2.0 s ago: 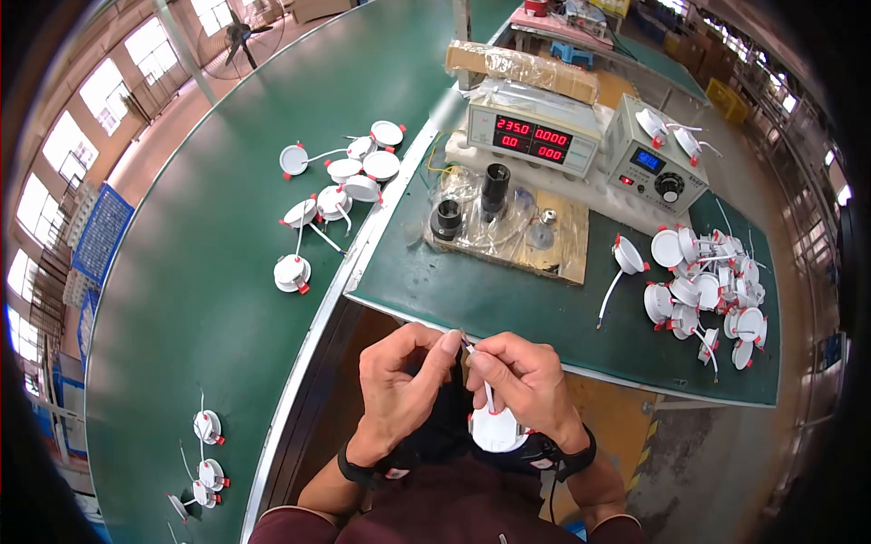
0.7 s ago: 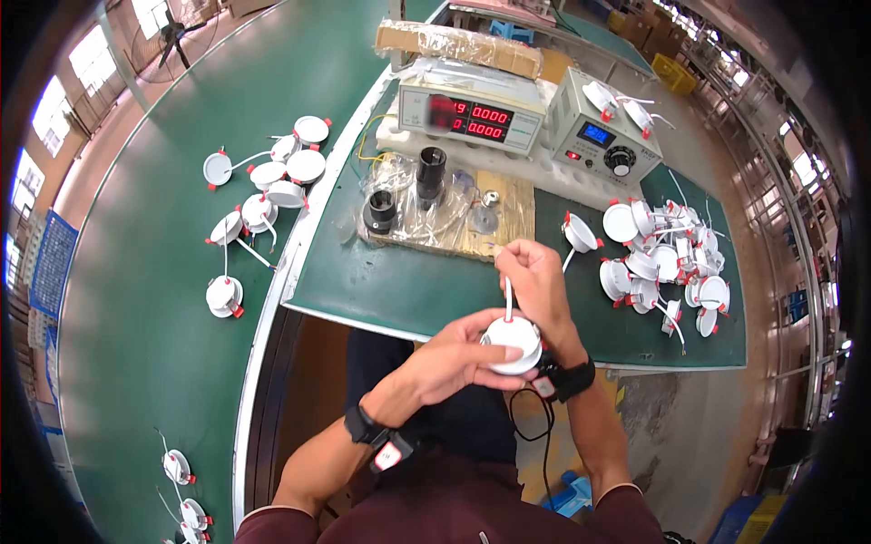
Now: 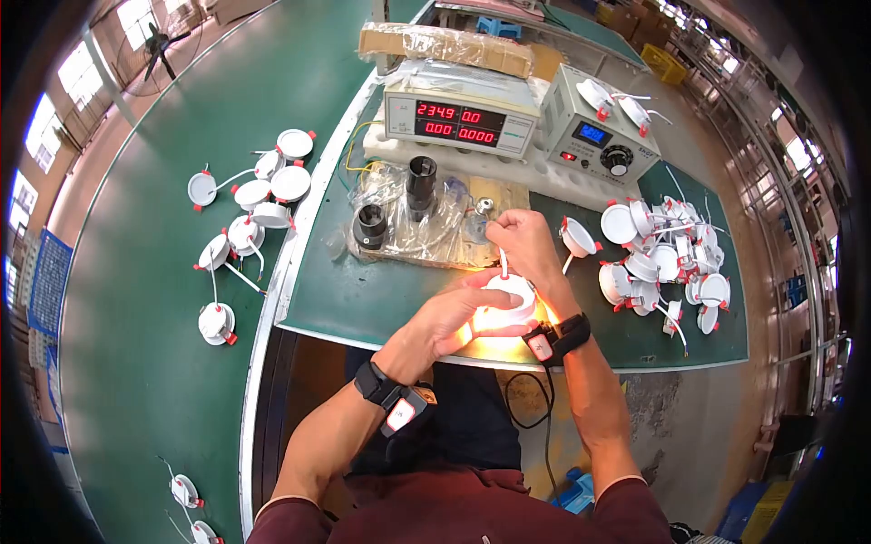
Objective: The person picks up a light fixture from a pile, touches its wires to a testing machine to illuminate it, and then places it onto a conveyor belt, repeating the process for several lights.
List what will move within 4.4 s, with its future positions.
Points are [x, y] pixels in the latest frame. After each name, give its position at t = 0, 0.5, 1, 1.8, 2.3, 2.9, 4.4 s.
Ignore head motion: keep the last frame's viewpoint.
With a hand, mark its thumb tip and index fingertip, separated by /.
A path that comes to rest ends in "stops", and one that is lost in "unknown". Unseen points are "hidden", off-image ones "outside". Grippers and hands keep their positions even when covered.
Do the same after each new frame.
white round downlight with red clips: [505, 302] [507, 299] [508, 299] [184, 480] [189, 489] stops
white round downlight with red clips: [216, 322] [216, 322] [216, 322] [216, 322] [349, 422] [505, 373] [519, 289]
left hand: [520, 299]/[528, 279] [522, 299]/[527, 281] [525, 297]/[531, 282] [166, 469]/[150, 466] [219, 387]/[233, 383] [517, 387]/[524, 346] [535, 290]/[537, 271]
right hand: [491, 230]/[494, 238] [492, 230]/[494, 237] [493, 228]/[497, 235] [194, 297]/[209, 281] [263, 409]/[265, 406] [498, 296]/[491, 304] [500, 225]/[505, 228]

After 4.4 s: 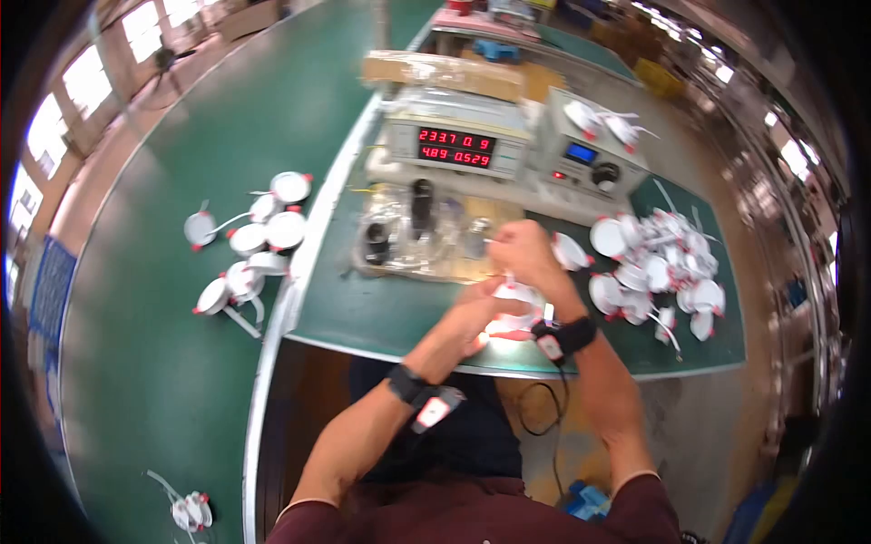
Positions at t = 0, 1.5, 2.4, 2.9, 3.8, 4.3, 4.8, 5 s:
white round downlight with red clips: [514, 307] [175, 487] stops
white round downlight with red clips: [245, 279] [383, 384] [464, 417] [503, 363] [502, 304] [502, 302] [180, 450] [165, 456]
white round downlight with red clips: [214, 295] [214, 295] [214, 295] [214, 295] [214, 295] [214, 295] [214, 295] [199, 323]
left hand: [529, 308]/[530, 290] [271, 379]/[287, 380] [421, 381]/[422, 368] [507, 373]/[511, 332] [512, 304]/[514, 277] [503, 304]/[504, 282] [181, 442]/[162, 435] [189, 461]/[166, 453]
right hand: [493, 248]/[498, 250] [319, 394]/[327, 375] [444, 342]/[429, 359] [492, 282]/[493, 301] [489, 239]/[493, 256] [481, 236]/[490, 251] [258, 367]/[246, 362] [231, 358]/[226, 359]

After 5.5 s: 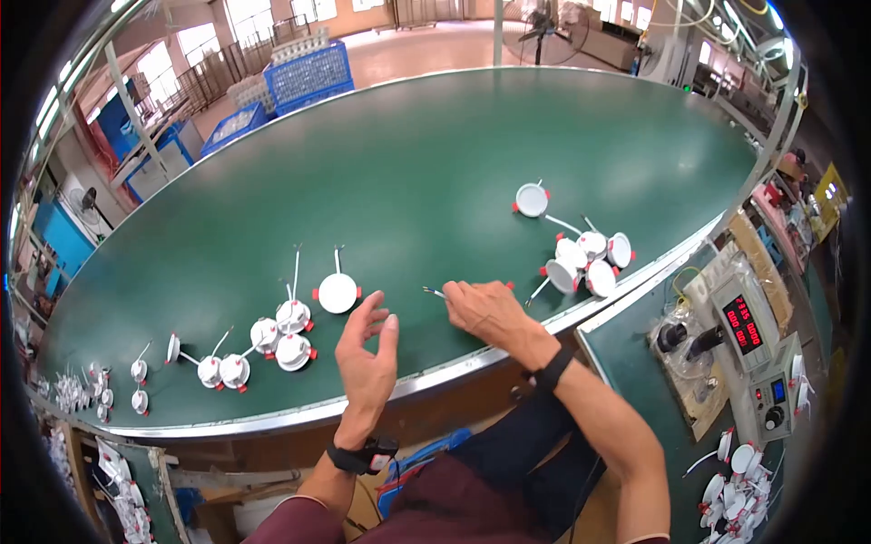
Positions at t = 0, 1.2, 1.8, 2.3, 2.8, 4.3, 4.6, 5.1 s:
white round downlight with red clips: [495, 291] [668, 468] [688, 438] [685, 441] [488, 324] [333, 320] stops
white round downlight with red clips: [570, 254] [570, 254] [570, 254] [570, 254] [570, 254] [580, 297] [655, 421] [663, 474]
left hand: [398, 322]/[385, 297] [676, 470]/[686, 457] [700, 441]/[706, 432] [702, 444]/[707, 434] [514, 320]/[510, 310] [562, 286]/[560, 266] [657, 352]/[653, 356] [666, 477]/[675, 467]
right hand: [457, 305]/[460, 302] [710, 412]/[701, 420] [711, 397]/[706, 402] [710, 398]/[707, 403] [605, 350]/[604, 345] [611, 264]/[598, 267] [658, 378]/[652, 379] [707, 423]/[696, 424]

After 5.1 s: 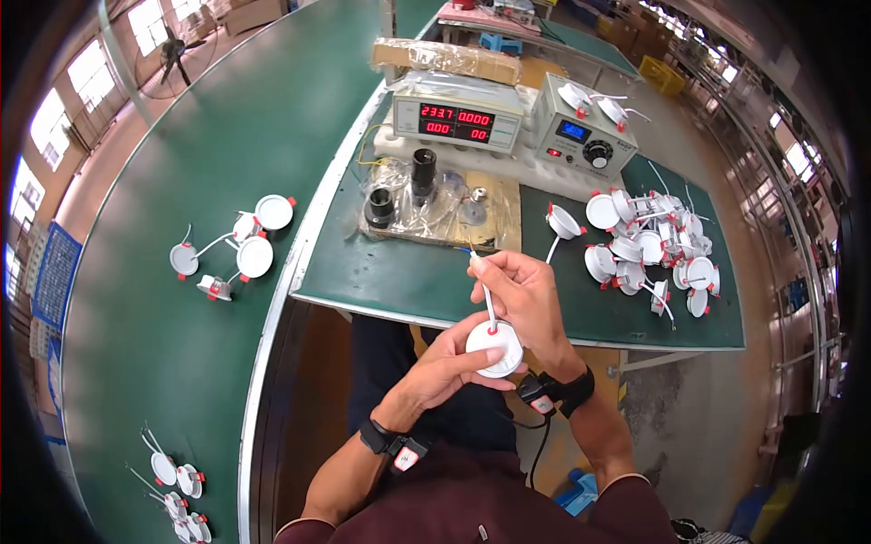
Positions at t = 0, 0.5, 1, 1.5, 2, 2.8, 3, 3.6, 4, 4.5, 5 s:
white round downlight with red clips: [494, 348] [510, 280] [509, 269] [509, 269] [191, 423] [152, 444] stops
white round downlight with red clips: [214, 287] [214, 287] [214, 287] [214, 287] [214, 287] [366, 376] [432, 360] [496, 362] [480, 356] [474, 335] [505, 270]
left hand: [499, 350]/[510, 319] [523, 278]/[523, 261] [523, 266]/[523, 248] [516, 266]/[513, 250] [180, 427]/[162, 424] [351, 390]/[341, 345] [372, 354]/[356, 317] [433, 278]/[434, 283] [426, 270]/[432, 272] [475, 330]/[476, 295] [512, 272]/[519, 254]
right hand: [479, 263]/[472, 273] [490, 219]/[493, 227] [490, 211]/[493, 217] [482, 205]/[486, 217] [209, 321]/[218, 302] [327, 282]/[322, 281] [386, 288]/[375, 294] [455, 298]/[456, 301] [454, 301]/[451, 300] [481, 246]/[474, 252] [487, 207]/[491, 218]

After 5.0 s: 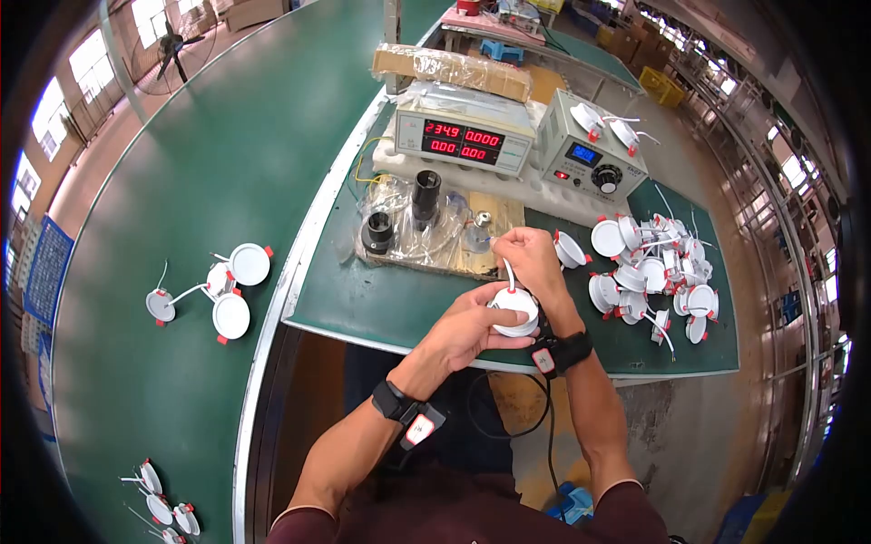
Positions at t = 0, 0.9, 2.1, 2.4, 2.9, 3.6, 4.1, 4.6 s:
white round downlight with red clips: [513, 311] [507, 301] [162, 492] stops
white round downlight with red clips: [220, 279] [220, 279] [219, 284] [157, 323] [374, 413] [510, 353] [508, 293] [511, 296]
left hand: [524, 318]/[529, 295] [521, 299]/[525, 278] [167, 489]/[145, 488] [153, 421]/[141, 404] [281, 342]/[294, 343] [517, 358]/[520, 326] [520, 293]/[525, 276] [522, 294]/[526, 279]
right hand: [495, 241]/[498, 253] [493, 239]/[495, 245] [177, 312]/[180, 307] [131, 318]/[137, 311] [325, 365]/[325, 364] [501, 265]/[498, 282] [490, 233]/[493, 245] [490, 232]/[493, 244]

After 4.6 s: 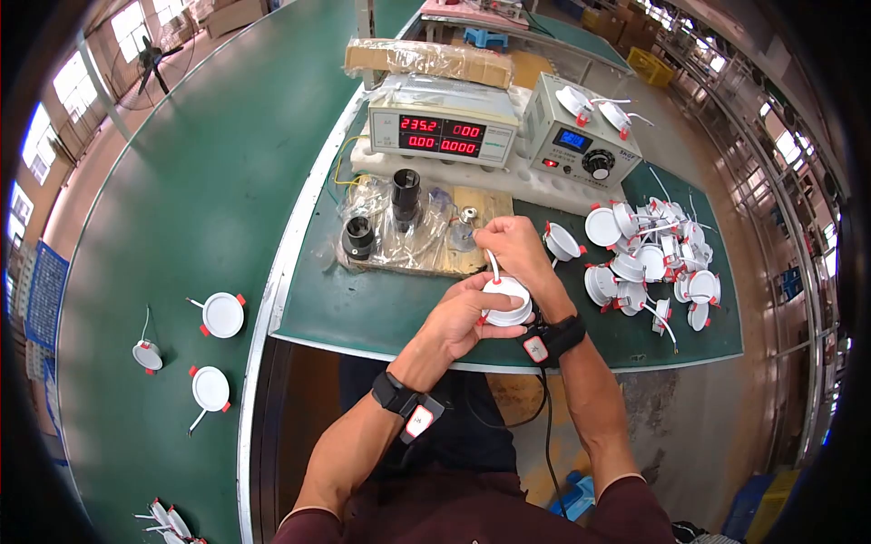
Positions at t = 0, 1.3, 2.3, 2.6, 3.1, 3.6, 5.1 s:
white round downlight with red clips: [505, 302] [491, 305] [181, 518] stops
white round downlight with red clips: [210, 388] [210, 388] [227, 444] [297, 459] [407, 427] [459, 370] [488, 293]
left hand: [516, 302]/[519, 283] [503, 305]/[505, 284] [170, 469]/[161, 454] [177, 440]/[198, 436] [331, 382]/[347, 382] [476, 390]/[469, 342] [492, 291]/[496, 266]
right hand: [477, 233]/[482, 246] [466, 229]/[474, 241] [178, 449]/[168, 443] [229, 459]/[231, 451] [364, 388]/[357, 388] [471, 302]/[453, 310] [472, 232]/[479, 242]

